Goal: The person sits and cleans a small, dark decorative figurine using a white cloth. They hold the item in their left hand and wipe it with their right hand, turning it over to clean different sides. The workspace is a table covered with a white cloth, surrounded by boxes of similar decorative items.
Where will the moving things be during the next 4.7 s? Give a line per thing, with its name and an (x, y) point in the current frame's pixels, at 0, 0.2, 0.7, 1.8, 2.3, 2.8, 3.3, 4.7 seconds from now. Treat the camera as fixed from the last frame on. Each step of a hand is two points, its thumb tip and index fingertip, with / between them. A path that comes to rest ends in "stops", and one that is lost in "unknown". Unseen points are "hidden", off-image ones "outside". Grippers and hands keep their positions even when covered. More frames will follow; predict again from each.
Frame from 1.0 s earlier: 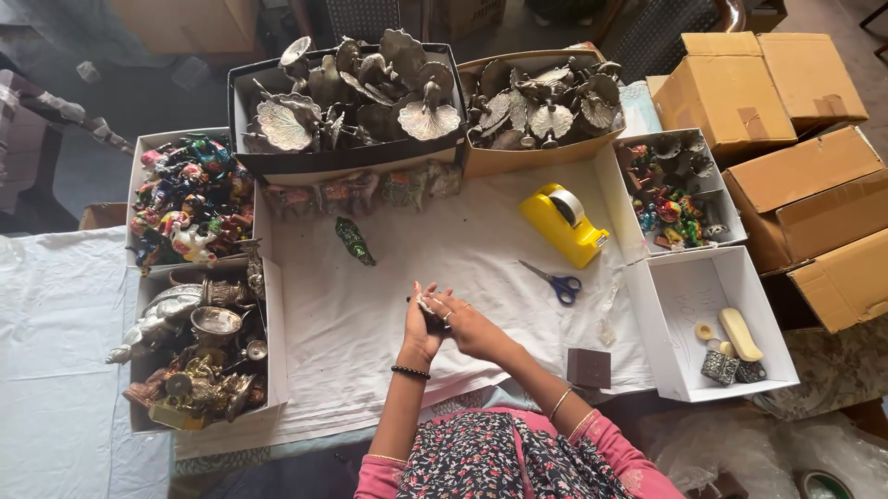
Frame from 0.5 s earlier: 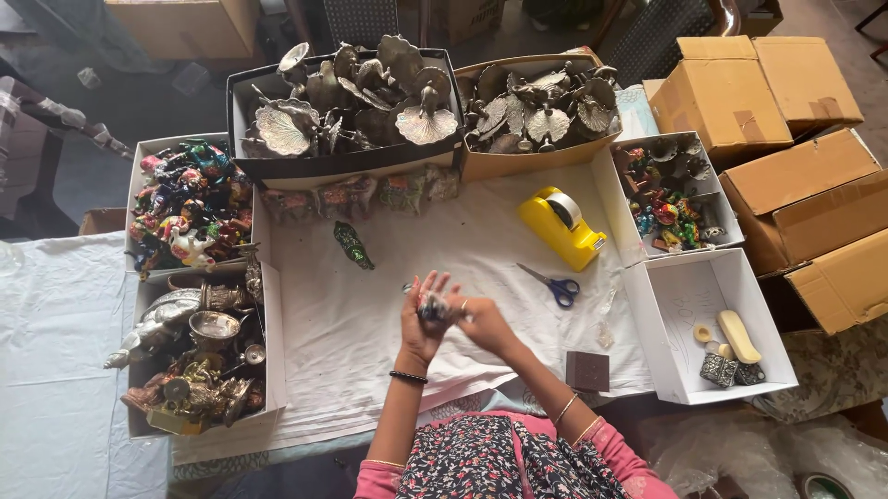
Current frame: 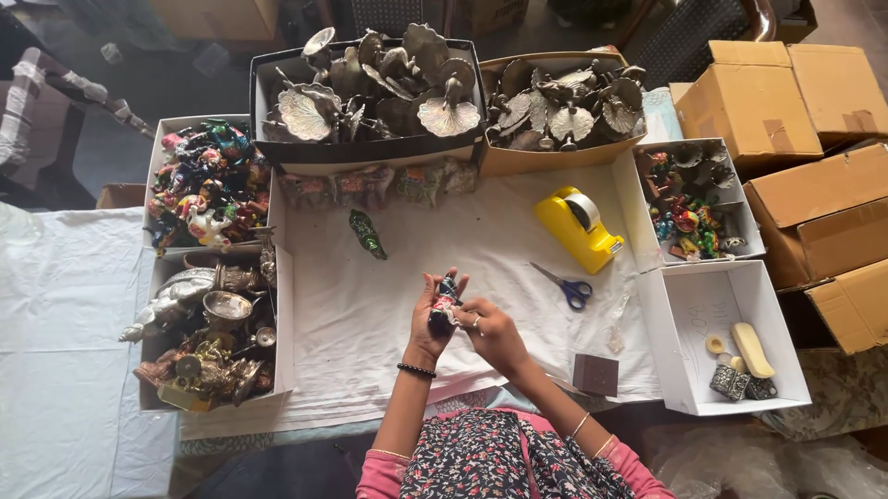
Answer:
small dark painted figurine: (443, 304) (450, 300) (449, 299) (458, 289) (463, 285) (471, 286) (482, 304) (447, 309)
small white wiping cloth: (452, 316) (455, 294) (448, 303) (460, 296) (463, 293) (482, 282) (486, 310) (473, 328)
left hand: (424, 276)/(440, 278) (415, 274)/(454, 257) (411, 273)/(461, 265) (442, 265)/(473, 265) (474, 303)/(465, 265) (469, 309)/(470, 281) (469, 309)/(478, 286) (458, 314)/(452, 301)
right hand: (461, 325)/(451, 313) (464, 304)/(460, 289) (453, 327)/(444, 313) (465, 307)/(460, 286) (474, 304)/(475, 303) (498, 286)/(473, 273) (491, 321)/(486, 290) (599, 491)/(557, 455)

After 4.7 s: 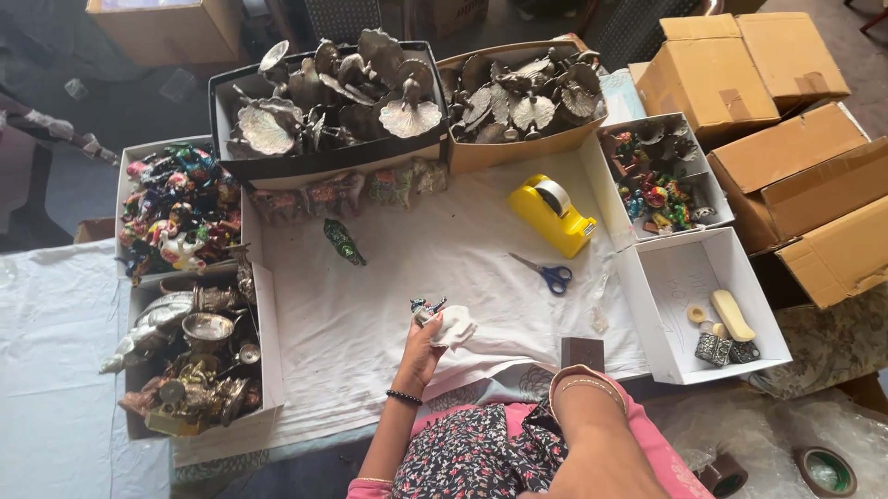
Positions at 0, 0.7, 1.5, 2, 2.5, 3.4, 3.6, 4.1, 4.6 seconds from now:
small dark painted figurine: (426, 312) (425, 315) (417, 311) (416, 302) (437, 302) (439, 304) (438, 302) (442, 275) (456, 287)
small white wiping cloth: (454, 327) (451, 330) (443, 322) (440, 298) (464, 297) (457, 305) (459, 293) (444, 277) (451, 279)
left hand: (437, 316)/(430, 303) (434, 322)/(427, 308) (419, 321)/(424, 303) (396, 302)/(412, 288) (421, 294)/(428, 282) (430, 292)/(440, 292) (429, 288)/(438, 289) (444, 281)/(442, 268) (450, 311)/(451, 279)
right hand: (575, 474)/(532, 444) outside (412, 413)/(377, 387) (437, 322)/(422, 313) (464, 293)/(461, 279) (473, 322)/(450, 306) (479, 299)/(461, 295) (451, 294)/(445, 281) (443, 300)/(445, 275)

